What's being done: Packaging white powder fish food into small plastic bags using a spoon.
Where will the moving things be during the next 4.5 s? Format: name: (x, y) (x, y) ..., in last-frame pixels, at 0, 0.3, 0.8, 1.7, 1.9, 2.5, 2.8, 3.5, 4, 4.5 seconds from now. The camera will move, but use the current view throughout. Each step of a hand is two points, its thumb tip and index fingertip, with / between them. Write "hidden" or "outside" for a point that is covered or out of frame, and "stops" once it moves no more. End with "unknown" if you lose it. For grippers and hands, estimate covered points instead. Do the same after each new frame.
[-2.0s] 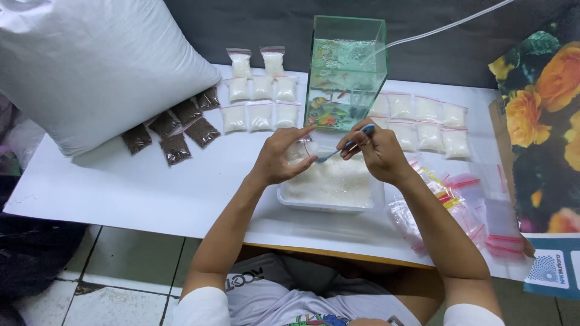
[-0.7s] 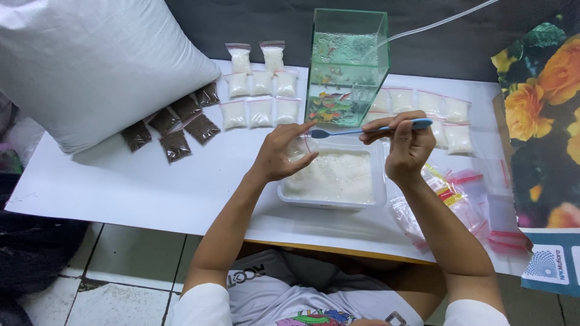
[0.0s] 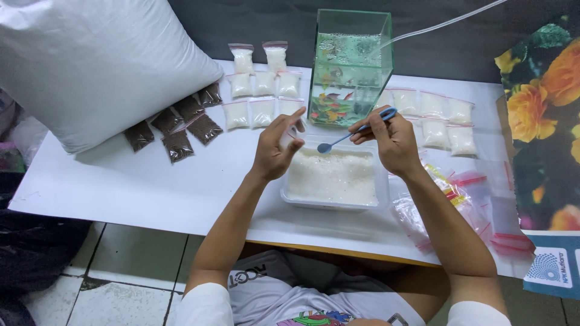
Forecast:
blue plastic spoon: (356, 131) (344, 152) (349, 152) (373, 127) (385, 132) (349, 157) (359, 152) (369, 126) (355, 144) (359, 156)
small zip bag of white powder: (290, 134) (302, 145) stops
left hand: (301, 140)/(302, 107) (321, 152)/(316, 115) (323, 154)/(320, 119) stops
right hand: (372, 114)/(363, 126) (353, 130)/(346, 144) (358, 126)/(354, 139) (413, 116)/(395, 126) (422, 105)/(405, 122) (352, 134)/(350, 153) (364, 121)/(362, 138) (405, 110)/(390, 122) (367, 120)/(361, 137) (361, 130)/(358, 147)

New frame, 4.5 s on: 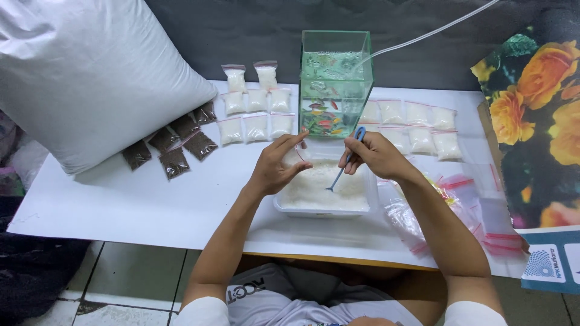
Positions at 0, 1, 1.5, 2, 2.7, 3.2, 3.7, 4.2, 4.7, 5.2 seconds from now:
blue plastic spoon: (346, 163) (360, 136) (346, 157) (347, 160) (363, 130) (374, 133) (349, 163) (343, 159) (363, 133) (375, 130)
right hand: (346, 138)/(345, 155) (396, 123)/(378, 135) (345, 136)/(345, 156) (349, 134)/(347, 150) (392, 107)/(382, 120) (414, 119)/(391, 129) (346, 137)/(344, 161) (348, 135)/(343, 151) (390, 108)/(382, 120) (410, 116)/(392, 126)

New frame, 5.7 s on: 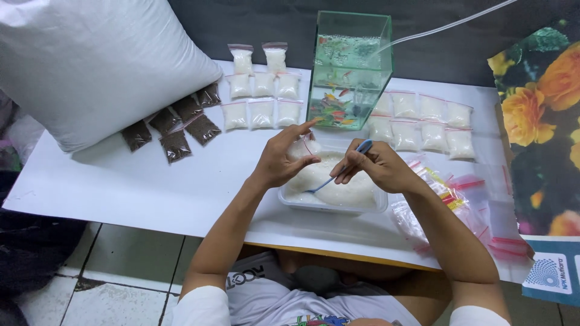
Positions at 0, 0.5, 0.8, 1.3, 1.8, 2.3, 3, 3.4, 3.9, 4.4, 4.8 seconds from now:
blue plastic spoon: (340, 173) (362, 146) (378, 126) (381, 138) (354, 165) (371, 145) (378, 138) (370, 147) (366, 154) (366, 157) (360, 159)
right hand: (347, 150)/(343, 167) (381, 118)/(377, 129) (414, 106)/(404, 118) (408, 112)/(394, 129) (359, 137)/(357, 158) (396, 111)/(389, 127) (419, 130)/(395, 140) (406, 142)/(383, 151) (397, 152)/(378, 161) (390, 153)/(375, 165) (385, 159)/(369, 167)

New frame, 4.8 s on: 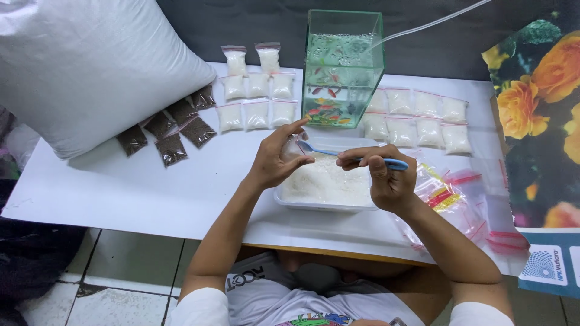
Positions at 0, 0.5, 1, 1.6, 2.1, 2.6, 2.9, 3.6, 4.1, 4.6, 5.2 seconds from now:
blue plastic spoon: (353, 158) (374, 147) (346, 163) (368, 129) (357, 150) (345, 147) (325, 155) (345, 151) (357, 134) (350, 142) (345, 152)
small zip bag of white powder: (294, 148) (295, 148) (297, 148) (297, 150) (266, 141) (277, 147) (278, 144) (288, 150) (290, 152) stops
left hand: (315, 160)/(306, 118) (316, 162)/(306, 117) (316, 163)/(310, 125) (316, 165)/(311, 126) (246, 123)/(284, 107) (291, 146)/(296, 113) (300, 150)/(285, 109) (310, 162)/(302, 124) (314, 178)/(305, 121) (312, 178)/(302, 121) (313, 174)/(308, 128)
right hand: (376, 156)/(362, 165) (396, 122)/(384, 143) (352, 135)/(348, 157) (407, 109)/(391, 125) (369, 126)/(371, 117) (358, 131)/(361, 118) (341, 150)/(336, 153) (365, 126)/(360, 127) (388, 125)/(384, 124) (369, 124)/(364, 125) (362, 125)/(356, 128)

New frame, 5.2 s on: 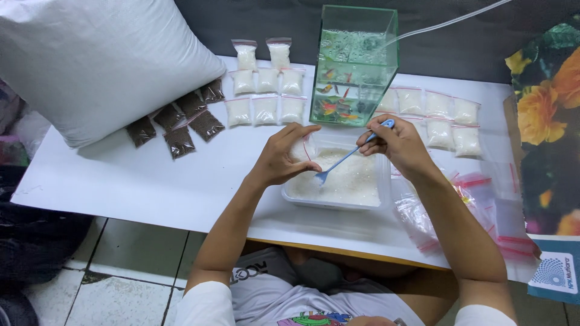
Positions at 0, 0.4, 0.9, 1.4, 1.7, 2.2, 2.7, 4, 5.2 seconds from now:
blue plastic spoon: (354, 150) (377, 130) (381, 136) (348, 166) stops
small zip bag of white powder: (303, 149) (303, 149) (290, 139) (319, 120) (333, 112) (331, 102) (350, 102) (355, 115) (347, 121)
left hand: (323, 171)/(319, 125) (323, 171)/(318, 127) (316, 155)/(308, 114) (329, 115)/(363, 82) (355, 102)/(365, 65) (347, 131)/(345, 94) (358, 121)/(353, 97) (356, 106)/(360, 96) (344, 108)/(342, 104)
right hand: (373, 124)/(367, 126) (415, 105)/(409, 105) (419, 108)/(418, 101) (344, 139)/(345, 117) (344, 126)/(344, 114) (354, 105)/(355, 96) (361, 107)/(366, 100) (373, 99)/(369, 98) (355, 109)/(358, 101)

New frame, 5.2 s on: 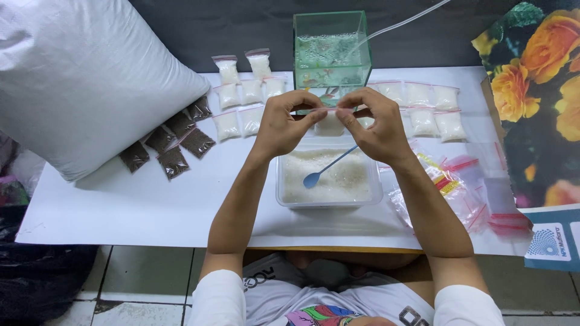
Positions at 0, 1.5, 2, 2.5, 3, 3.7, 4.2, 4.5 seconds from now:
small zip bag of white powder: (330, 123) (334, 130) (330, 136) (328, 140) (354, 142) (399, 99) (375, 102) (375, 102)
left hand: (326, 112)/(324, 108) (328, 123)/(329, 118) (332, 128)/(332, 123) (335, 132)/(336, 127) (344, 129)/(349, 118) (288, 101)/(282, 71) (292, 107)/(289, 72) (310, 131)/(312, 97)
right hand: (336, 111)/(339, 104) (319, 144)/(328, 133) (319, 149)/(326, 140) (318, 154)/(326, 147) (349, 158)/(334, 124) (392, 103)/(413, 90) (423, 93)/(434, 86) (384, 171)/(384, 151)

